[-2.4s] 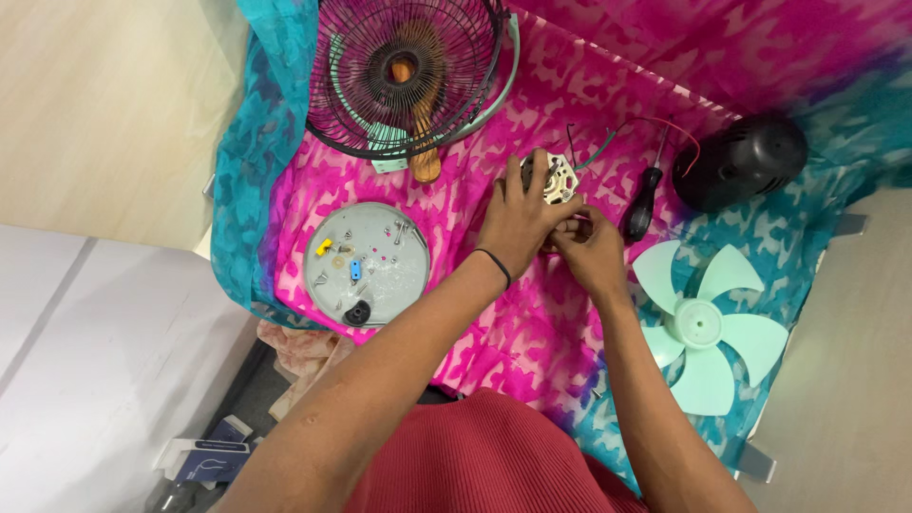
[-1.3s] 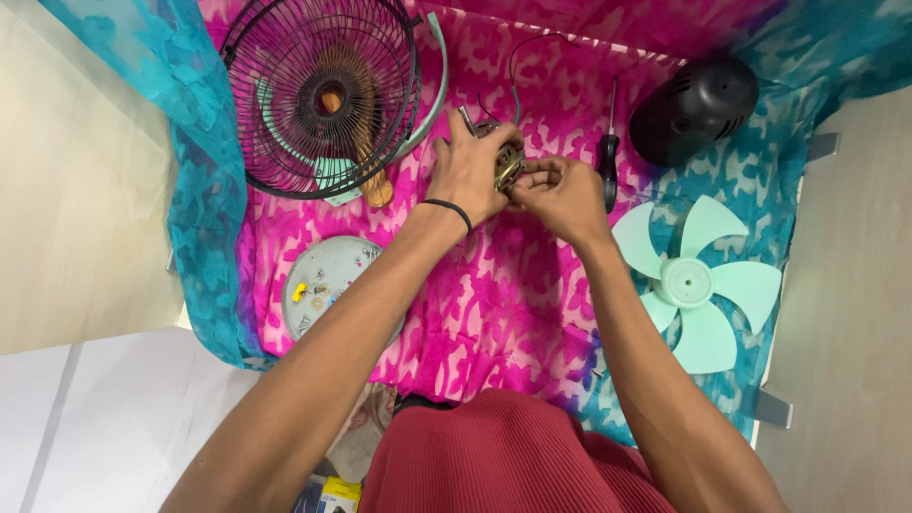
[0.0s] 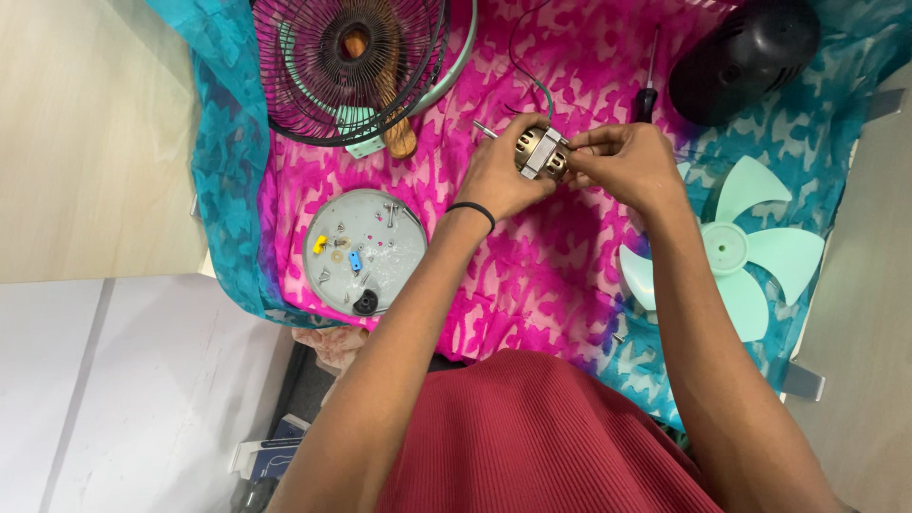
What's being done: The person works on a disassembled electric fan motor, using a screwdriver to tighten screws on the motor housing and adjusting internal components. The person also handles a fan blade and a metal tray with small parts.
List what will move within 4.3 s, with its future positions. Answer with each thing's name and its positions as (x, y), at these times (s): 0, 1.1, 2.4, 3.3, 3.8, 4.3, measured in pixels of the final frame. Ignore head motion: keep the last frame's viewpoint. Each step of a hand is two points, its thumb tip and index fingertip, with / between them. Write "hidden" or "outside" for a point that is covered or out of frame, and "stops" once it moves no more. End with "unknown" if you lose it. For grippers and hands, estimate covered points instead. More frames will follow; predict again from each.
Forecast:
right hand: (573, 158)/(573, 148) (579, 147)/(600, 157) (576, 192)/(572, 135) (572, 147)/(572, 133) (572, 144)/(573, 137) (581, 162)/(571, 138)

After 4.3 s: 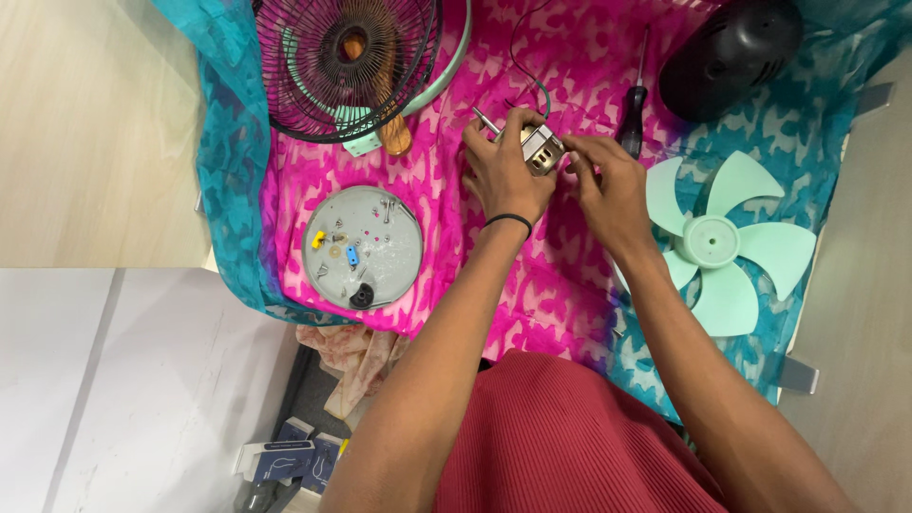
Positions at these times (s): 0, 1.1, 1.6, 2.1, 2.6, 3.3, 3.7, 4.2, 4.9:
right hand: (575, 157)/(565, 134) (586, 194)/(567, 141) (599, 193)/(597, 128) (592, 201)/(568, 140) (599, 184)/(602, 119) (581, 189)/(583, 134) (589, 201)/(576, 143) (577, 192)/(583, 127) (564, 180)/(559, 131)

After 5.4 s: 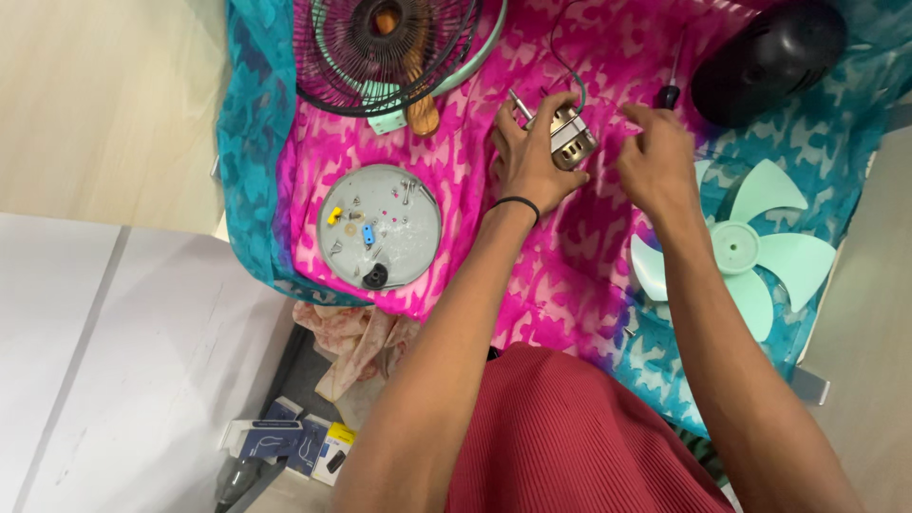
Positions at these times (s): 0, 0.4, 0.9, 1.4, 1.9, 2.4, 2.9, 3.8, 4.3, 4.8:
left hand: (583, 182)/(567, 100) (568, 182)/(536, 126) (538, 200)/(523, 156) (396, 242)/(381, 225) (419, 218)/(411, 205) (557, 189)/(532, 138) (556, 185)/(531, 145) (563, 186)/(536, 142) (526, 190)/(529, 138) (559, 186)/(535, 148)
right hand: (632, 134)/(626, 102) (605, 196)/(608, 161) (580, 203)/(576, 195) (433, 225)/(428, 209) (431, 218)/(438, 209) (567, 178)/(566, 165) (558, 178)/(556, 164) (567, 176)/(571, 161) (538, 212)/(541, 191) (542, 220)/(549, 203)

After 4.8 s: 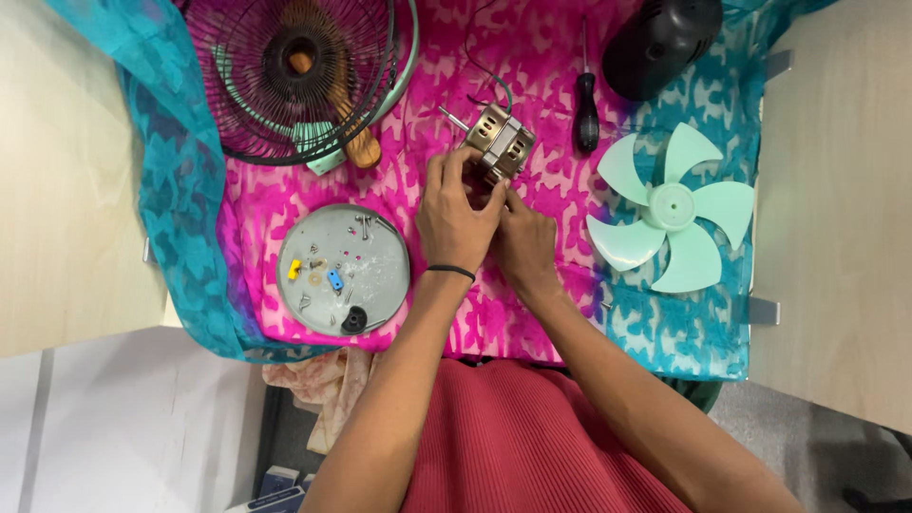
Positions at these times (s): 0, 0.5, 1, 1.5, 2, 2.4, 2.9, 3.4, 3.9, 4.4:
right hand: (491, 217)/(493, 200) (503, 218)/(515, 202) (521, 177)/(520, 164) (511, 180)/(512, 165) (514, 186)/(519, 173) (522, 204)/(528, 170) (538, 230)/(515, 172) (521, 229)/(518, 169) (530, 226)/(513, 172) (528, 223)/(513, 171)

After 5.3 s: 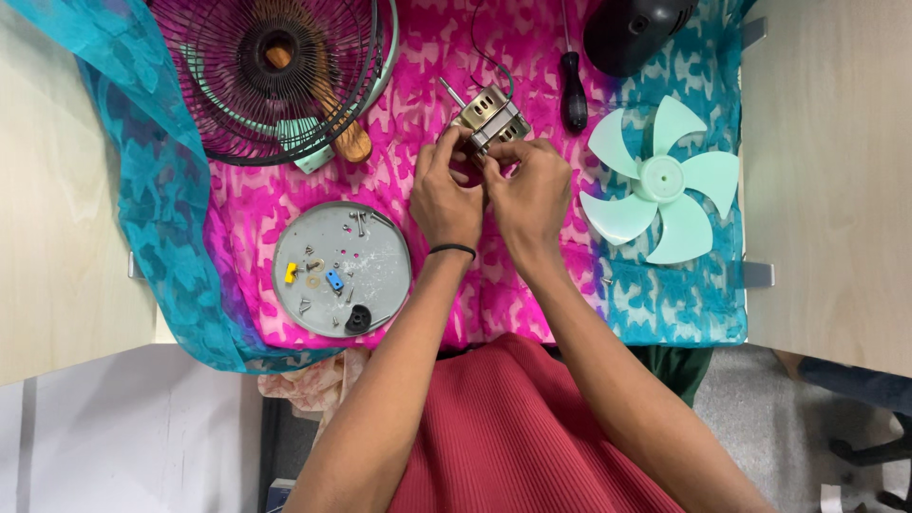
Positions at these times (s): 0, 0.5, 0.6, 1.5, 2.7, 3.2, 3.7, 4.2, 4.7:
left hand: (483, 166)/(461, 127) (488, 173)/(462, 128) (490, 166)/(464, 127) (492, 173)/(463, 128) (454, 164)/(461, 158) (478, 160)/(478, 160) (484, 161)/(467, 125) (484, 158)/(472, 131) (484, 158)/(473, 130)
right hand: (491, 159)/(494, 147) (491, 168)/(493, 154) (492, 166)/(496, 153) (504, 179)/(508, 152) (491, 186)/(490, 156) (495, 175)/(497, 159) (505, 160)/(508, 149) stops

